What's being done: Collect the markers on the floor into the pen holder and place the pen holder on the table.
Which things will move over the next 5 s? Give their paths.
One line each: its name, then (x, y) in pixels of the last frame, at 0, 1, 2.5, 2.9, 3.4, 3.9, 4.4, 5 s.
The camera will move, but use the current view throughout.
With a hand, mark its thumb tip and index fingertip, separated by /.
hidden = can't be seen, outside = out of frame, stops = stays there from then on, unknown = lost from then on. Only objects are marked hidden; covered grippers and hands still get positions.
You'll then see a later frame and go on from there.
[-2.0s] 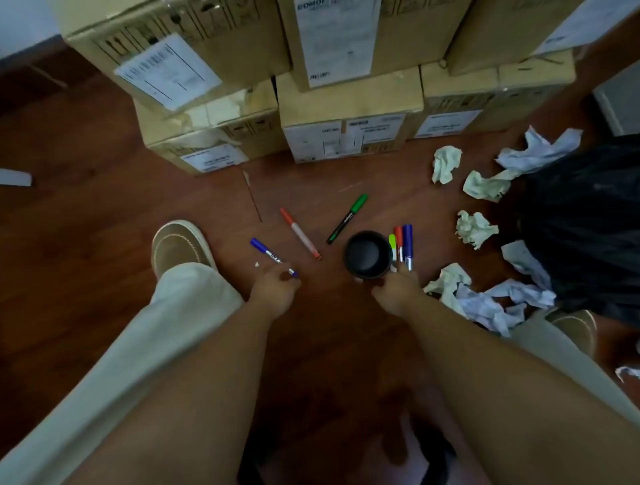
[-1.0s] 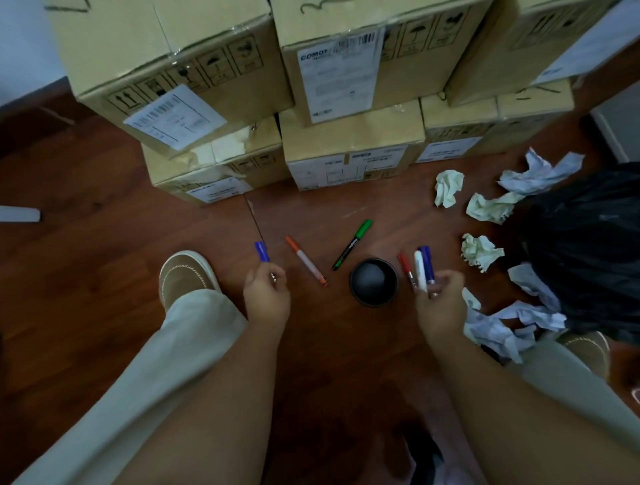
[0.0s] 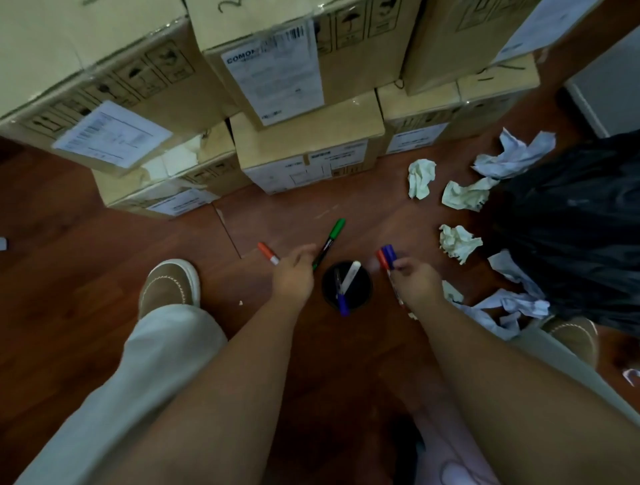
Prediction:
black mesh pen holder: (346, 286) (346, 286) (346, 286) (346, 286) (346, 286) (345, 287) (350, 288) (343, 239)
thin blue marker: (341, 295) (341, 295) (341, 295) (341, 295) (341, 295) (352, 305) (351, 303) (349, 296)
orange-capped marker: (275, 260) (275, 260) (288, 264) (331, 280) (333, 289) (339, 298) (338, 304) (323, 271)
green marker: (328, 244) (309, 252) (347, 303) (347, 303) (347, 303) (349, 309) (348, 311) (345, 292)
white and lime highlighter: (349, 278) (349, 278) (349, 278) (349, 278) (349, 278) (354, 287) (358, 291) (371, 286)
red-capped marker: (386, 269) (405, 261) (366, 288) (366, 288) (366, 288) (367, 291) (368, 295) (389, 270)
thick blue marker: (391, 260) hidden (412, 223) (375, 254) (367, 259) (354, 278) (359, 277) (334, 254)
left hand: (306, 251)/(314, 245) (321, 266)/(304, 243) (299, 273)/(274, 256) (333, 286)/(338, 274) (319, 314)/(314, 280) (332, 304)/(325, 281) (319, 304)/(329, 284) (307, 275)/(311, 235)
right hand: (394, 271)/(393, 267) (394, 259)/(398, 256) (409, 217)/(429, 213) (383, 254)/(380, 238) (382, 263)/(375, 255) (359, 283)/(351, 272) (378, 261)/(362, 275) (362, 251)/(365, 212)

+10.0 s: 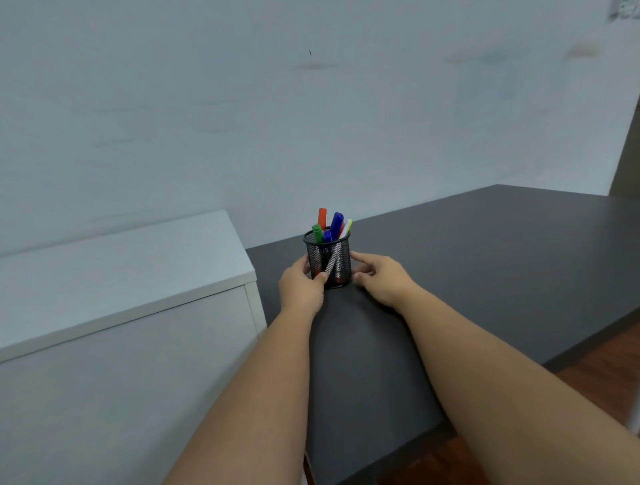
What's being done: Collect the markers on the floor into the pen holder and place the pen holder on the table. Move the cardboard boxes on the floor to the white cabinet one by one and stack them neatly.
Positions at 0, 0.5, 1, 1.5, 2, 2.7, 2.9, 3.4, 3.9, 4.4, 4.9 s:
black mesh pen holder: (329, 260) (319, 242) (314, 227) (309, 223) (311, 226) (311, 226) (311, 226) (311, 226) hidden hidden hidden
thin blue marker: (328, 244) (317, 229) (308, 215) (305, 212) (305, 213) hidden hidden hidden hidden hidden hidden
orange-capped marker: (322, 226) (312, 212) (312, 203) (305, 201) (308, 205) (308, 205) (308, 205) (308, 205) hidden hidden hidden
green marker: (321, 243) (313, 227) (305, 212) (301, 210) (302, 214) (302, 214) (302, 214) (302, 214) hidden hidden hidden
white and lime highlighter: (338, 246) (326, 232) (317, 219) (313, 216) (312, 220) (312, 220) (312, 220) (312, 220) hidden hidden hidden
red-capped marker: (341, 230) (328, 218) (322, 203) (316, 201) (316, 201) hidden hidden hidden hidden hidden hidden
thick blue marker: (335, 231) (324, 217) (317, 205) (312, 204) (315, 208) (315, 208) (315, 208) (315, 208) hidden hidden hidden
left hand: (325, 273)/(312, 254) (311, 254)/(303, 253) (307, 247)/(304, 235) (313, 249)/(301, 237) (314, 258)/(303, 251) (333, 371)/(302, 345) outside unknown
right hand: (356, 276)/(349, 252) (343, 254)/(335, 238) (330, 239)/(326, 227) (334, 246)/(323, 229) (346, 249)/(333, 245) (379, 343)/(362, 323) (381, 444)/(352, 403) unknown

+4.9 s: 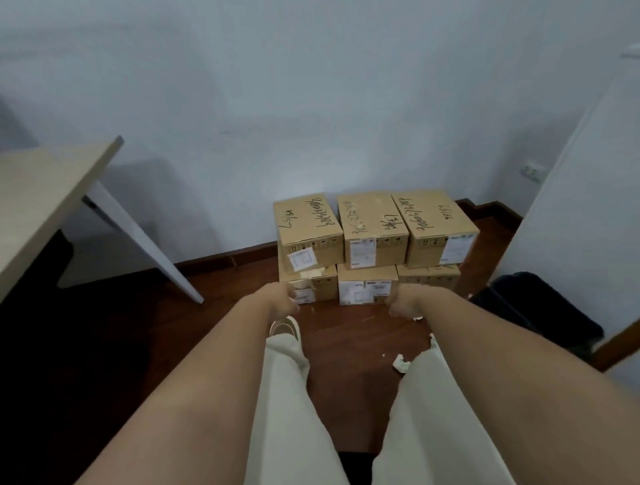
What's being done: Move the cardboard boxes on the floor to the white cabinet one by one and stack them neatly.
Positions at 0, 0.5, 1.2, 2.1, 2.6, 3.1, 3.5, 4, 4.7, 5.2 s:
cardboard box marked 48/57: (308, 232) (308, 232) (306, 223) (297, 237) (304, 225) (421, 101) outside outside outside outside
left hand: (299, 309)/(297, 298) (281, 272)/(279, 266) (288, 243)/(284, 247) (282, 246)/(268, 253) (286, 244)/(267, 242) (387, 145)/(363, 137) (639, 28)/outside outside outside outside
right hand: (392, 312)/(392, 310) (334, 263)/(338, 253) (321, 242)/(330, 232) (317, 240)/(325, 238) (322, 249)/(338, 241) (446, 155)/(475, 137) outside outside outside outside

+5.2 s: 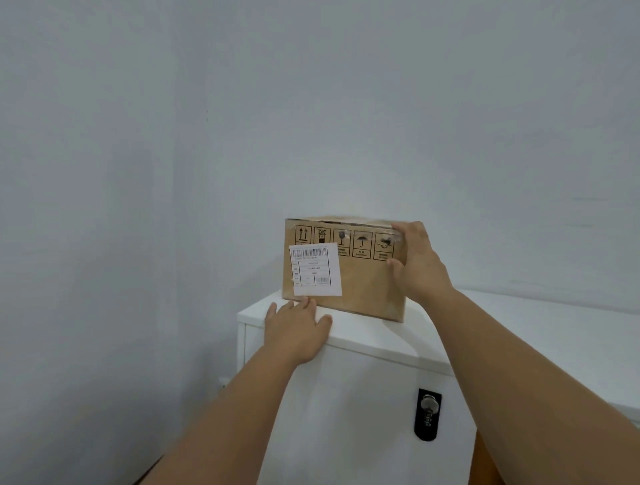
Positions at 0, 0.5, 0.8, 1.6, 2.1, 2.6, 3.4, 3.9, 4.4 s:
cardboard box marked 48/57: (345, 267) (332, 279) stops
left hand: (325, 312)/(313, 295) (299, 362)/(299, 337) outside outside unknown
right hand: (395, 258)/(393, 226) (381, 315)/(398, 255) outside/(263, 438) outside outside outside unknown

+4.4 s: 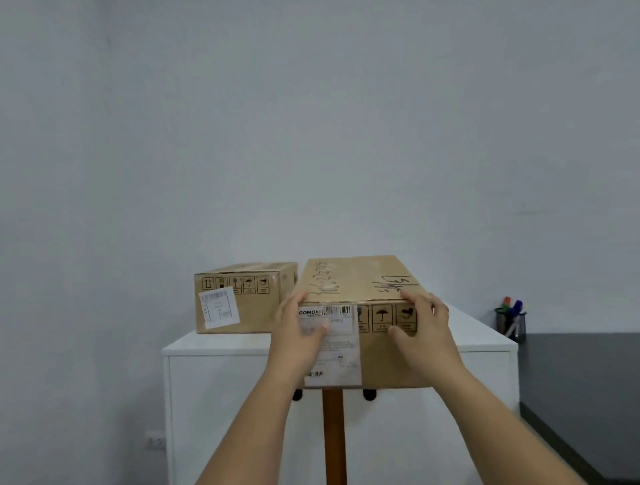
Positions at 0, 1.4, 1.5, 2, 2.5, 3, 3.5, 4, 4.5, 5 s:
cardboard box marked 54/57: (360, 318) (321, 295) (319, 294) (316, 310) stops
cardboard box marked 35/57: outside outside outside outside outside outside outside outside outside (148, 264)
left hand: (326, 320)/(309, 286) (277, 298)/(263, 266) (272, 300)/(262, 266) (197, 418)/(190, 394) outside outside outside outside outside (104, 346)/(33, 328)
right hand: (392, 324)/(403, 288) (351, 286)/(349, 264) (349, 287)/(348, 262) (283, 399)/(276, 379) outside outside outside outside outside/(116, 481) (203, 325)/(235, 306)

